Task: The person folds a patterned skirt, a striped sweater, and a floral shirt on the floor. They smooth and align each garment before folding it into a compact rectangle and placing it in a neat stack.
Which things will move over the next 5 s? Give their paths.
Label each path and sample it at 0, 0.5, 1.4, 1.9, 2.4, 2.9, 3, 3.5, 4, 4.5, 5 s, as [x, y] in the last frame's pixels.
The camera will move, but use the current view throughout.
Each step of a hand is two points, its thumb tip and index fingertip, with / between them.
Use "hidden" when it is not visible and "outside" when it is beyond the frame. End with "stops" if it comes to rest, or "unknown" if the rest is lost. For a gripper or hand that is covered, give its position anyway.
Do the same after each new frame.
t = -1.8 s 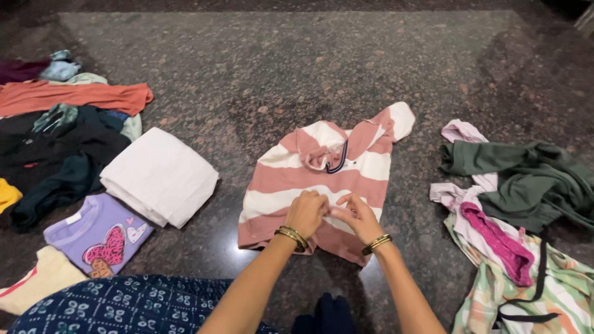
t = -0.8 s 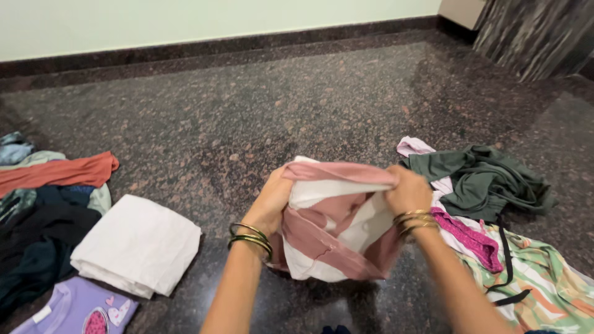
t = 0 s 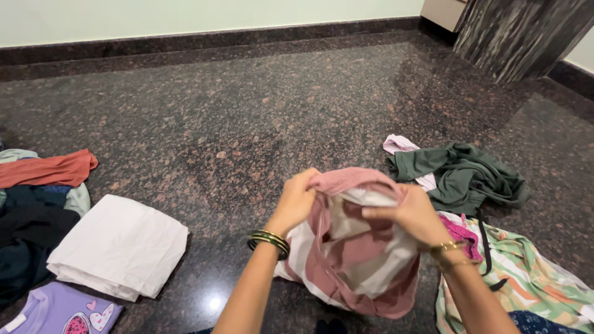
pink and white striped sweater: [355, 243] [361, 221] [359, 229] [357, 223] [359, 228] [365, 242] [365, 241] [341, 231] [330, 222] [332, 241] [346, 242]
left hand: [315, 190]/[322, 182] [318, 193]/[321, 179] [348, 193]/[353, 185] [340, 178]/[350, 175] [347, 185]/[354, 182] [359, 217]/[376, 202] [357, 222]/[374, 201] [345, 188]/[351, 192] [309, 173]/[322, 173] [329, 188]/[318, 191] [349, 190]/[351, 191]
right hand: [375, 212]/[377, 199] [398, 186]/[388, 173] [382, 203]/[387, 190] [376, 202]/[379, 191] [394, 197]/[373, 190] [389, 191]/[378, 192] [383, 190]/[375, 194] [393, 179]/[377, 177] [403, 208]/[404, 183] [385, 196]/[391, 195] [392, 186]/[398, 187]

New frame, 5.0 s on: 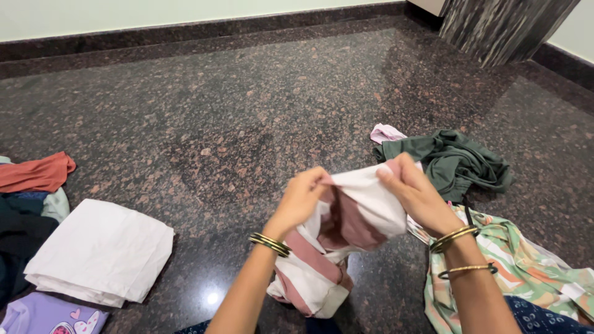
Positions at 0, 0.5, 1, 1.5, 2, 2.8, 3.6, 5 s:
pink and white striped sweater: [329, 237] [344, 219] [350, 224] [319, 233] [331, 235] [326, 231] [363, 216] [389, 215]
left hand: [332, 184]/[334, 185] [306, 231]/[285, 210] [342, 270]/[318, 240] [276, 223]/[285, 211] [289, 227]/[284, 232] [321, 207]/[330, 188] [320, 174]/[329, 175] [388, 201]/[349, 178]
right hand: [376, 178]/[382, 179] [435, 156]/[439, 138] [364, 262]/[363, 258] [356, 228]/[347, 218] [371, 241]/[364, 236] [345, 209]/[342, 210] [417, 161]/[405, 169] [396, 186]/[373, 160]

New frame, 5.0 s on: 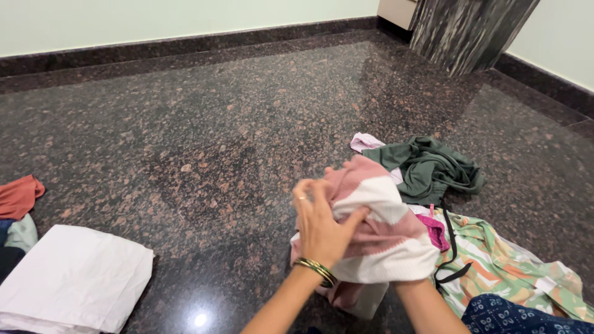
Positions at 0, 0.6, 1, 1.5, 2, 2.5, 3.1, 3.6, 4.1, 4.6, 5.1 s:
pink and white striped sweater: [371, 227] [338, 238] [319, 223] [320, 250] [320, 247] [319, 249] [335, 233] [320, 240] [302, 232] [302, 241] [326, 244]
left hand: [369, 213]/[330, 192] [272, 172]/[282, 172] [222, 180]/[228, 175] [325, 197]/[329, 197] [295, 195]/[289, 195] [293, 202]/[295, 195] [316, 199]/[317, 185] [301, 226]/[315, 206] [313, 247]/[307, 254] [312, 211]/[324, 211] [306, 195]/[305, 201]
right hand: [376, 198]/[353, 173] [367, 233]/[360, 224] [424, 173]/[416, 163] [326, 213]/[326, 205] [348, 226]/[343, 224] [350, 224]/[340, 214] [406, 174]/[416, 161] [349, 199]/[344, 162] [320, 270]/[329, 267] [343, 213]/[333, 184] [354, 195]/[358, 202]

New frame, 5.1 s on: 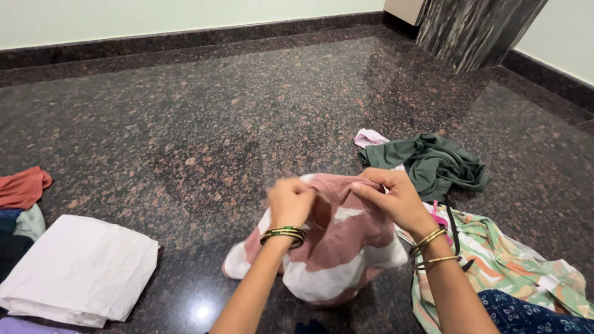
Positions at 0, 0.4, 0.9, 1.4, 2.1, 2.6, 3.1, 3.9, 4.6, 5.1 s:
pink and white striped sweater: [329, 239] [327, 239] [325, 234] [319, 246] [326, 221] [343, 245] [341, 247] [360, 250] [468, 208] [520, 232]
left hand: [310, 190]/[309, 197] [314, 175]/[338, 181] [332, 205]/[332, 183] [329, 204]/[332, 195] [274, 180]/[279, 175] [303, 227]/[307, 212] [304, 206]/[304, 206] [354, 217]/[352, 209] [534, 120]/[540, 106] [520, 186]/[509, 167]
right hand: [359, 191]/[363, 198] [363, 208]/[355, 203] [374, 181]/[375, 175] [350, 195]/[353, 191] [393, 173]/[393, 170] [399, 219]/[407, 211] [400, 234]/[402, 224] [440, 230]/[448, 224] [534, 141]/[547, 123] outside

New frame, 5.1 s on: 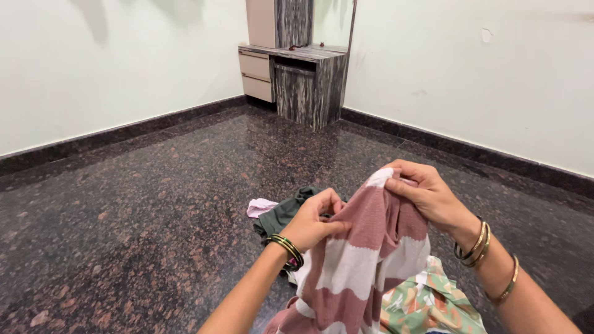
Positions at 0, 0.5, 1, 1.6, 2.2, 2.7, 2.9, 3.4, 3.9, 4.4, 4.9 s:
pink and white striped sweater: [357, 260] [370, 255] [358, 251] [329, 256] [328, 260] [296, 253] [272, 229] [228, 217] [233, 212] [205, 227] [184, 314]
left hand: [346, 225]/[336, 213] [368, 228]/[353, 214] [368, 211]/[354, 205] [297, 210]/[287, 191] [314, 225]/[305, 212] [269, 194]/[260, 183] [190, 135]/[191, 135] [120, 143]/[129, 141] [87, 153]/[89, 157] outside [116, 281]/[97, 253]
right hand: [389, 180]/[378, 180] [406, 165]/[401, 160] [395, 161]/[387, 157] [346, 170]/[338, 174] [355, 173]/[345, 180] [322, 170]/[321, 167] [332, 188]/[328, 144] [332, 144]/[324, 141] [327, 131]/[317, 125] [335, 118]/[323, 123] [262, 238]/[257, 230]

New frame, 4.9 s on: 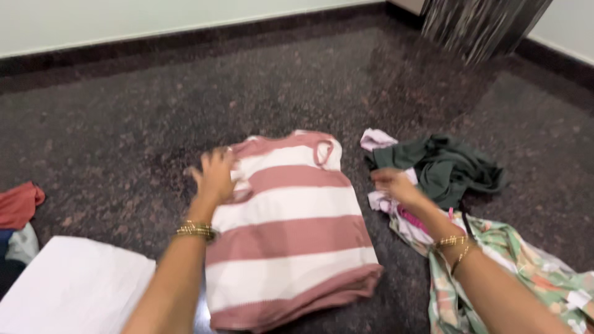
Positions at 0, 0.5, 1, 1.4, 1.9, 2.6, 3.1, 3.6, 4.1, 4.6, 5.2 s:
pink and white striped sweater: [288, 227] [277, 234] [284, 230] [283, 232] [296, 212] [321, 65] [333, 123] [313, 82] [269, 185] [235, 237] [270, 255]
left hand: [242, 179]/[232, 150] [247, 302]/[240, 282] [256, 300]/[253, 295] [235, 254]/[220, 258] [190, 219]/[201, 217] [62, 17]/[69, 29] outside outside [152, 209]/[153, 197] [238, 279]/[209, 264] [236, 326]/[221, 279]
right hand: [375, 186]/[370, 175] [359, 287]/[363, 275] [376, 277]/[379, 272] [368, 249]/[380, 246] [468, 186]/[460, 179] outside outside outside [369, 224]/[361, 224] [303, 254]/[295, 249] [392, 280]/[398, 283]

